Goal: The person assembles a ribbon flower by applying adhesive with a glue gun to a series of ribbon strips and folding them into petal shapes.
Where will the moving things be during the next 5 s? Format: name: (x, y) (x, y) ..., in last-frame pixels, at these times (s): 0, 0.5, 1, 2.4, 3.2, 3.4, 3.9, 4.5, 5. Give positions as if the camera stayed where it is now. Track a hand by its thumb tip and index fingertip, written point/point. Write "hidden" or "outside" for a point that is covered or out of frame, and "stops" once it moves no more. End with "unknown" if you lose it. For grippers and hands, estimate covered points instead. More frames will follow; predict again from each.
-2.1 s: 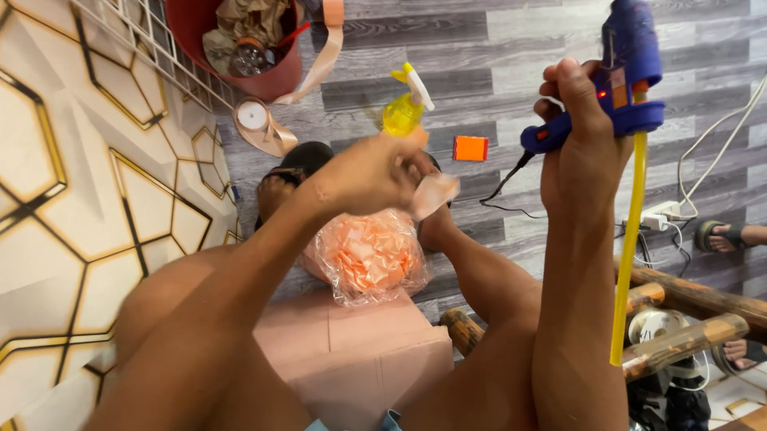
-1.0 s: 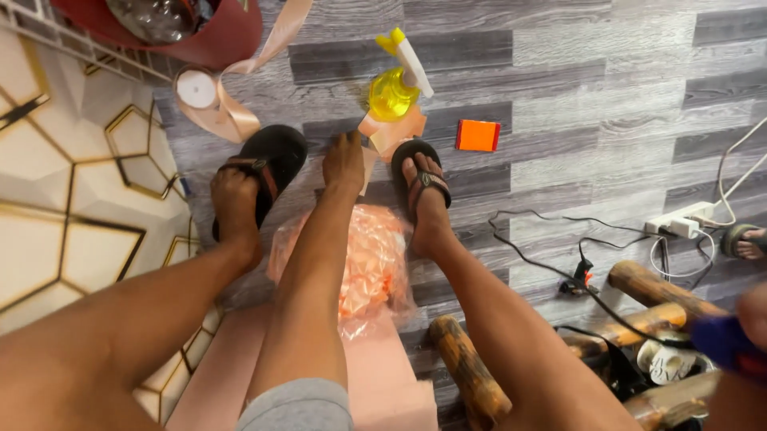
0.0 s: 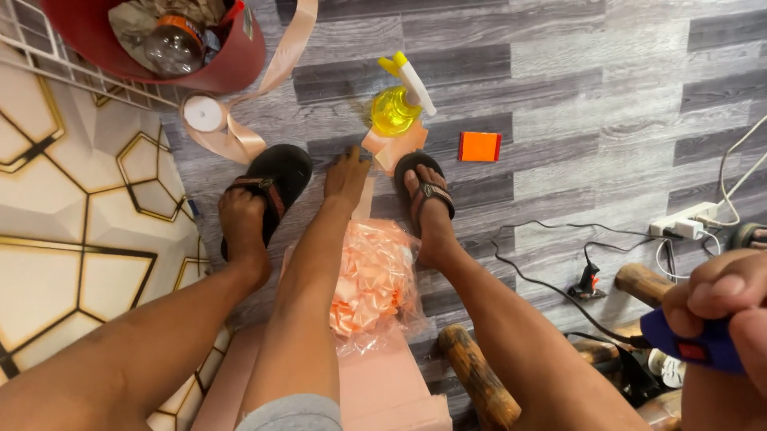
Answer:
blue hot glue gun: (695, 340) (710, 158) outside (686, 263) (676, 241) (666, 240) (661, 240) (668, 243) (758, 185)
peach satin ribbon strip: (364, 199) (403, 124) hidden hidden hidden hidden hidden hidden hidden
left hand: (359, 178)/(362, 162) (392, 114)/(385, 114) (588, 175)/(550, 146) (671, 87)/(651, 93) (687, 97)/(664, 90) (687, 96)/(662, 93) (680, 99)/(656, 96) (670, 96)/(655, 98) (691, 134)/(668, 132)
right hand: (405, 178)/(414, 170) (608, 166)/(621, 166) (697, 180)/(712, 182) (617, 244)/(663, 315) (613, 226)/(649, 294) (606, 227)/(647, 294) (600, 226)/(645, 294) (599, 234)/(646, 298) (677, 176)/(656, 141)

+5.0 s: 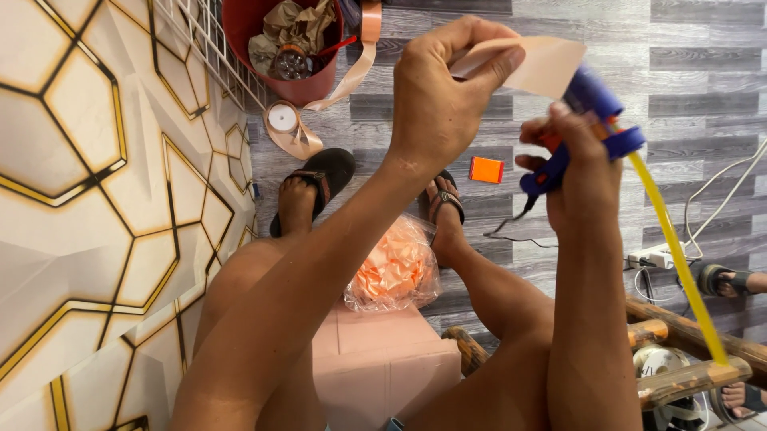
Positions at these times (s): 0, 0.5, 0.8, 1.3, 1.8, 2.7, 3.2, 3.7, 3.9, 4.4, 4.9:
blue hot glue gun: (596, 117) (610, 104) (613, 106) (615, 108) (612, 113) (603, 119) (609, 121) (577, 144) (548, 150) (554, 146) (555, 148)
peach satin ribbon strip: (531, 63) (520, 89) (518, 88) (519, 96) (506, 94) (502, 97) (510, 100) (477, 52) (466, 38) (480, 43) (480, 45)
left hand: (523, 52)/(518, 54) (534, 82)/(527, 80) (532, 85)/(525, 83) (536, 92)/(530, 89) (543, 108)/(527, 64) (533, 104)/(512, 49) (529, 119)/(519, 51) (496, 55)/(463, 28) (488, 42)/(451, 19) (503, 49)/(462, 17) (506, 52)/(466, 25)
right hand: (553, 110)/(549, 101) (567, 106)/(569, 99) (560, 104)/(571, 105) (552, 105)/(571, 120) (540, 107)/(563, 132) (533, 125)/(550, 147) (530, 133)/(566, 144) (521, 138)/(533, 146) (504, 144)/(534, 177) (515, 142)/(536, 173) (516, 142)/(536, 173)

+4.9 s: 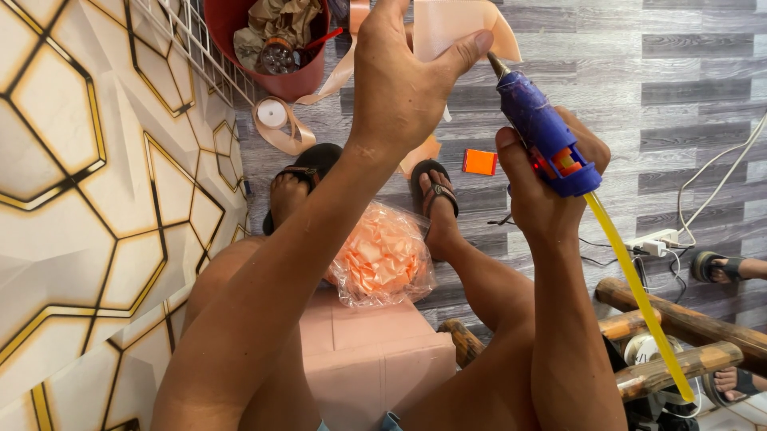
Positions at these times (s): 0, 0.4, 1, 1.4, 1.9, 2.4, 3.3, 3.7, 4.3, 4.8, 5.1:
blue hot glue gun: (544, 133) (542, 131) (543, 131) (545, 129) (543, 123) (622, 99) (607, 98) stops
peach satin ribbon strip: (465, 28) (463, 26) (462, 26) (462, 25) (464, 23) (496, 64) (496, 73) (498, 74) (494, 81) (493, 74) (496, 74)
left hand: (491, 34)/(450, 6) (491, 32)/(449, 6) (489, 33)/(443, 2) (487, 34)/(442, 2) (487, 29)/(451, 11) (519, 73)/(489, 13) (520, 87)/(495, 15) (521, 93)/(498, 22) (520, 100)/(502, 36) (517, 92)/(488, 37) (520, 92)/(486, 41)
right hand: (505, 128)/(525, 159) (503, 128)/(523, 159) (502, 127)/(522, 159) (503, 127)/(523, 158) (507, 128)/(551, 135) (560, 100)/(570, 106) (527, 106)/(553, 118) (527, 103)/(552, 121) stops

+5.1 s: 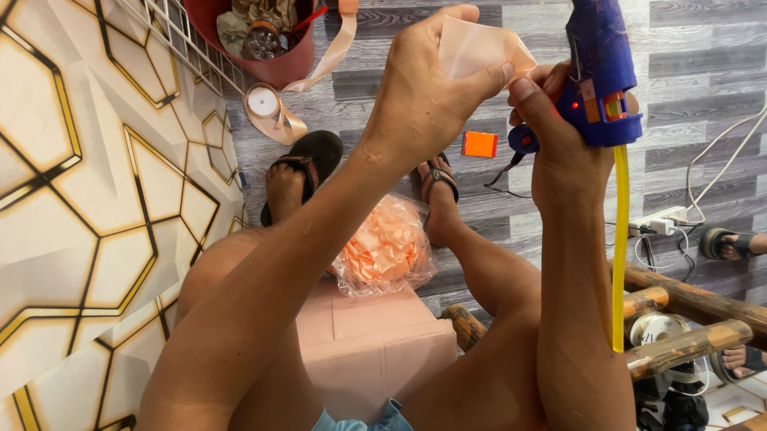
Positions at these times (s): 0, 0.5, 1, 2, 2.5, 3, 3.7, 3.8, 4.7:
blue hot glue gun: (600, 75) (588, 76) (594, 77) (615, 74) (656, 73) (724, 73) (645, 76) (651, 81) (520, 125)
peach satin ribbon strip: (485, 49) (474, 56) (481, 59) (486, 65) (476, 56) (460, 44) (513, 40) (500, 23) (473, 15)
left hand: (510, 68)/(474, 14) (503, 54)/(475, 6) (508, 63)/(484, 6) (509, 44)/outside (497, 39)/outside (481, 26)/outside (482, 20)/(465, 22) (467, 3)/(453, 15) outside/(390, 28)
right hand: (515, 82)/(544, 100) (507, 89)/(533, 107) (505, 92)/(541, 98) (539, 76)/(560, 84) (581, 68)/(605, 77) (647, 65)/(671, 73) (575, 68)/(586, 75) (581, 78)/(582, 85) (480, 118)/(518, 158)

